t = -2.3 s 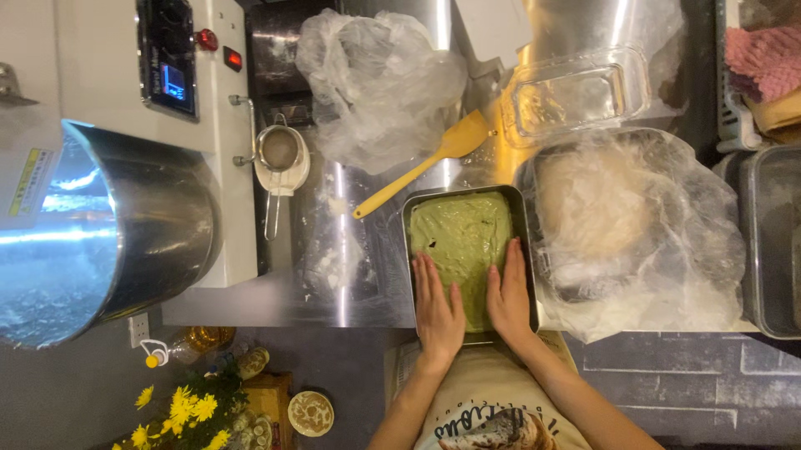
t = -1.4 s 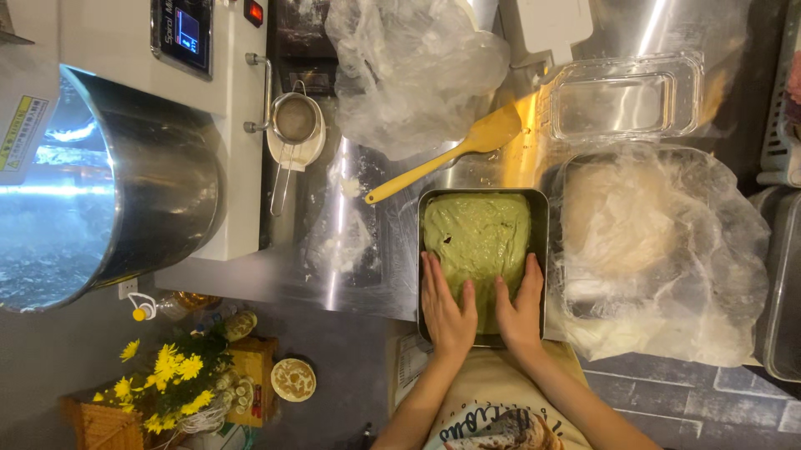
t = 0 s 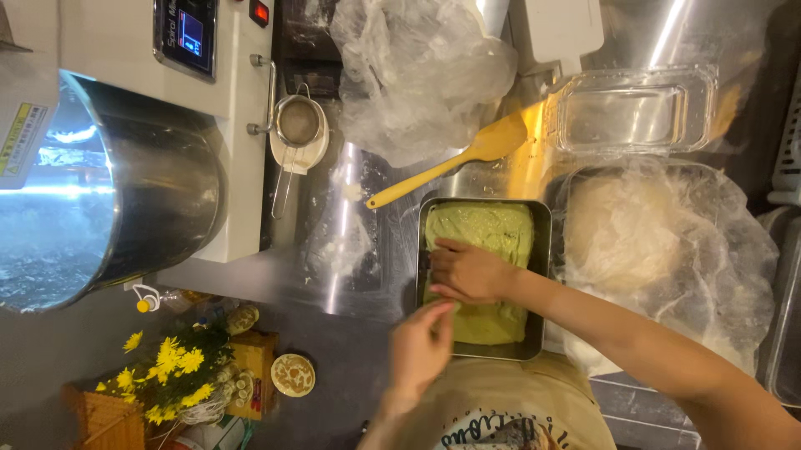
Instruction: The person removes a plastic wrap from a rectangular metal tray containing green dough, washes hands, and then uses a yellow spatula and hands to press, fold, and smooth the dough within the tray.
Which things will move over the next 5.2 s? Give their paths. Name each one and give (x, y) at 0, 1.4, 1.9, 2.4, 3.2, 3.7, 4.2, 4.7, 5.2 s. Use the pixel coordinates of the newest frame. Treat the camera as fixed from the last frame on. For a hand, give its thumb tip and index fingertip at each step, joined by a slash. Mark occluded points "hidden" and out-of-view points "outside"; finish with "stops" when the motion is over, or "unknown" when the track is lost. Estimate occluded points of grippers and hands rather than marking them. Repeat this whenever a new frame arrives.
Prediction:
yellow spatula: (451, 164) (435, 332) (383, 318) (382, 360) (378, 288) (414, 328) (372, 334) (385, 306) (400, 286)
left hand: (449, 316)/(443, 294) (425, 324)/(411, 317) (381, 332)/(386, 298) (386, 365)/(380, 355) (384, 290)/(384, 293) (421, 341)/(421, 307) (379, 342)/(374, 316) (394, 313)/(392, 301) (389, 297)/(409, 273)
right hand: (435, 292)/(441, 279) (445, 298)/(445, 279) (442, 286)/(435, 271) (443, 309)/(450, 281) (445, 300)/(436, 279) (421, 279)/(434, 276) (449, 303)/(477, 273) (459, 313)/(471, 283) (480, 290)/(475, 264)

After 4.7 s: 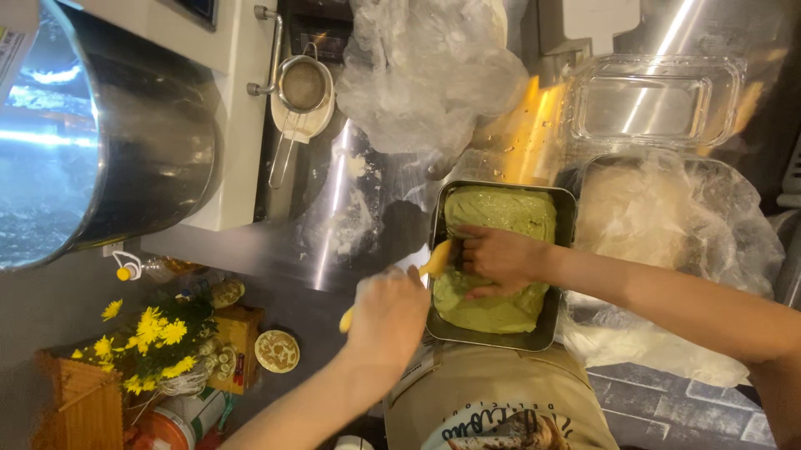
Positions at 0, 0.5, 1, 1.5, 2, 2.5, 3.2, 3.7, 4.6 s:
yellow spatula: (400, 283) (405, 270) (398, 272) (410, 275) (406, 271) (420, 269) (407, 270) (386, 274) (404, 270)
green dough: (494, 259) (500, 254) (496, 259) (498, 265) (500, 267) (509, 267) (505, 268) (489, 261) (482, 267)
left hand: (406, 291)/(404, 280) (400, 276)/(420, 253) (401, 277)/(418, 257) (440, 283)/(436, 271) (434, 283)/(425, 273) (445, 281)/(443, 270) (427, 282)/(431, 270) (412, 281)/(411, 266) (419, 276)/(424, 264)
right hand: (469, 299)/(482, 270) (496, 276)/(493, 249) (520, 279)/(556, 255) (513, 287)/(546, 266) (507, 294)/(549, 284) (504, 304)/(534, 287) (519, 301)/(556, 290) (504, 273)/(519, 279) (519, 307)/(521, 292)

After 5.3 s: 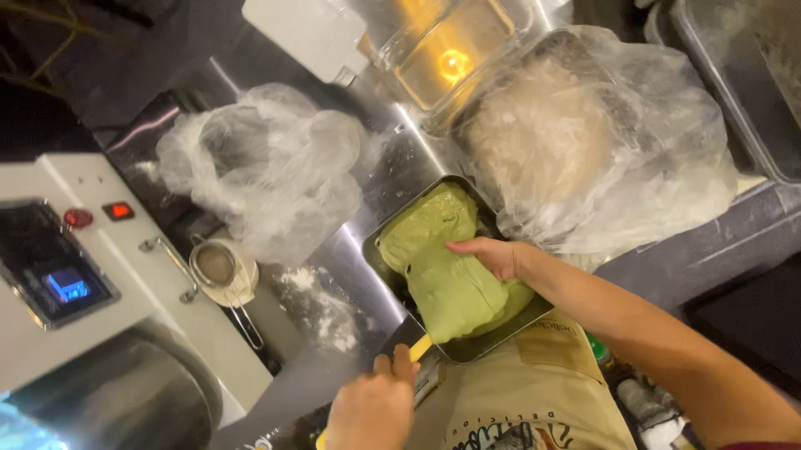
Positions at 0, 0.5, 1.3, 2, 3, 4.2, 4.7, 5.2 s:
yellow spatula: (403, 365) (388, 357) (421, 88) (431, 85) stops
green dough: (448, 265) (424, 264) (422, 252) (398, 270) (398, 359) (383, 330) (358, 370) (373, 348)
left hand: (413, 370)/(396, 347) (385, 371)/(368, 355) (411, 106)/(401, 98) (418, 265)/(444, 261) (447, 282)/(460, 264) (428, 265)/(433, 241) (423, 264)/(428, 241) (420, 261)/(429, 239)
right hand: (451, 245)/(437, 266) (468, 209)/(436, 225) (441, 269)/(430, 278) (459, 269)/(447, 262) (482, 355)/(464, 328) (503, 294)/(487, 274) (473, 311)/(445, 267) (477, 319)/(445, 293)

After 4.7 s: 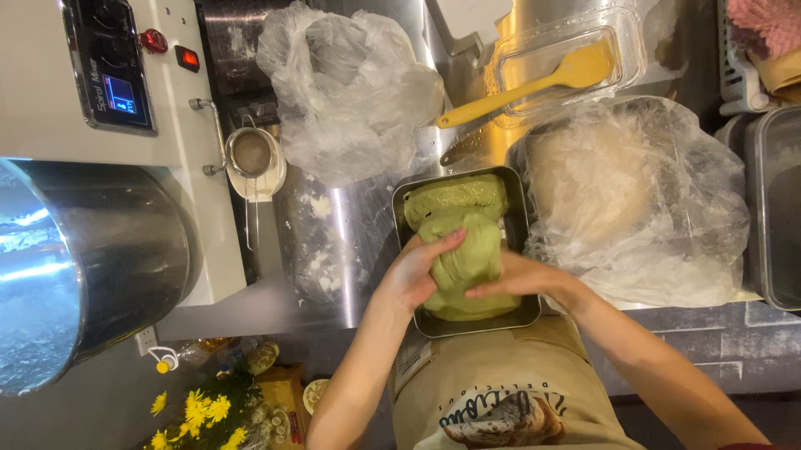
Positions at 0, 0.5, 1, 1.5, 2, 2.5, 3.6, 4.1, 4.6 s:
green dough: (463, 247) (464, 244) (474, 243) (474, 252) (479, 262) (467, 251) (444, 317) stops
dark rectangular metal tray: (467, 252) (467, 252) (467, 252) (467, 252) (467, 252) (467, 252) (456, 258) (433, 283) (457, 264)
left hand: (458, 232)/(465, 217) (458, 227)/(468, 215) (475, 279)/(478, 259) (474, 305)/(477, 285) (476, 345)/(477, 322) (437, 235)/(429, 234) (411, 187)/(426, 174) (349, 268)/(348, 257) (465, 348)/(471, 335)
right hand: (469, 298)/(456, 252) (461, 311)/(440, 276) (497, 324)/(474, 278) (507, 340)/(498, 321) (519, 341)/(510, 324) (486, 211)/(485, 210) (513, 333)/(519, 320) (507, 304)/(520, 289) (445, 189)/(426, 177)

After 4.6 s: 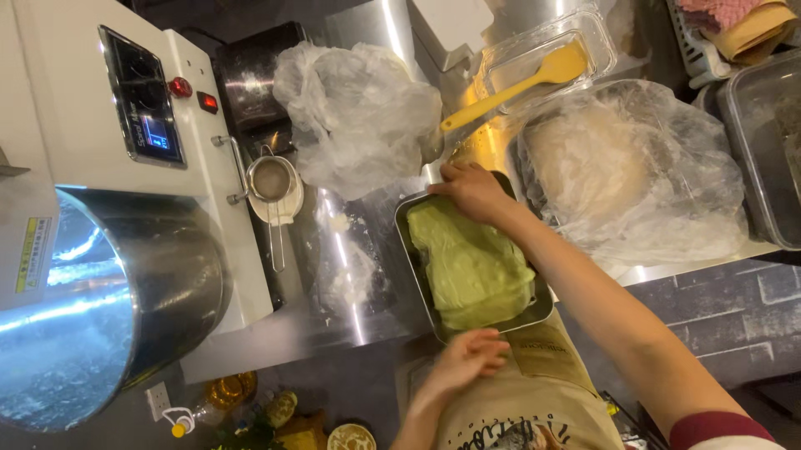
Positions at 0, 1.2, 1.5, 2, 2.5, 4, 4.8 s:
green dough: (469, 265) (474, 212) (479, 208) (479, 205) (469, 216) (464, 224) (467, 225)
left hand: (495, 344)/(498, 333) (474, 220)/(473, 207) (470, 214)/(490, 182) (451, 221)/(439, 196) (451, 225)/(410, 213) (449, 223)/(405, 213) (442, 232)/(415, 212)
right hand: (451, 193)/(431, 185) (490, 216)/(491, 190) (477, 225)/(479, 200) (483, 223)/(496, 189) (481, 209)/(484, 184) (482, 208)/(491, 173) (474, 214)/(479, 175)

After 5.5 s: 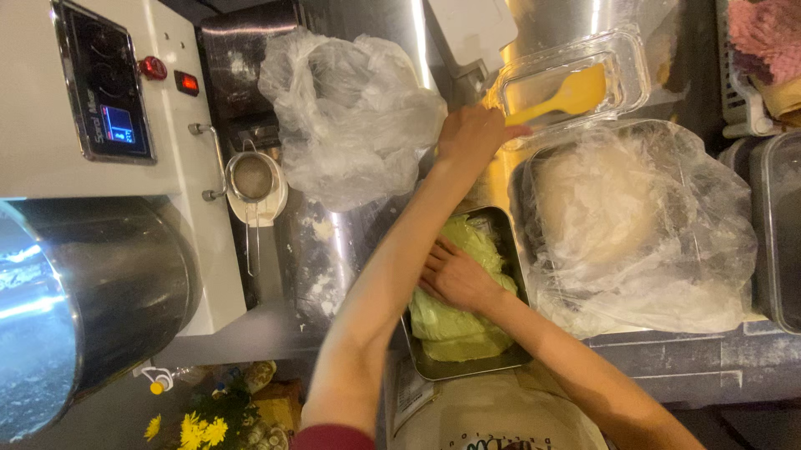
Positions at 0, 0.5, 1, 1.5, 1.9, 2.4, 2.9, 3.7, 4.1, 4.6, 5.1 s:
yellow spatula: (528, 114) (359, 307) (394, 291) (452, 280) (447, 287) (396, 297) (412, 292) (350, 270) (408, 303) (376, 325) (369, 312)
green dough: (461, 292) (462, 289) (467, 283) (477, 280) (470, 279) (459, 295) (461, 294) (457, 286) (462, 292) (458, 287) (455, 285)
left hand: (524, 136)/(488, 140) (345, 339)/(353, 287) (388, 313)/(388, 277) (430, 296)/(432, 286) (437, 294)/(436, 266) (392, 314)/(383, 281) (398, 304)/(389, 287) (349, 283)/(346, 282) (392, 313)/(397, 276) (376, 344)/(369, 303) (365, 331)/(363, 321)
right hand: (421, 287)/(420, 272) (421, 286)/(414, 250) (419, 295)/(416, 263) (411, 300)/(407, 263) (481, 310)/(478, 301) (451, 264)/(445, 237) (449, 273)/(448, 238) (481, 287)/(502, 263) (465, 254)/(479, 214) (451, 275)/(443, 252) (469, 262)/(473, 222)

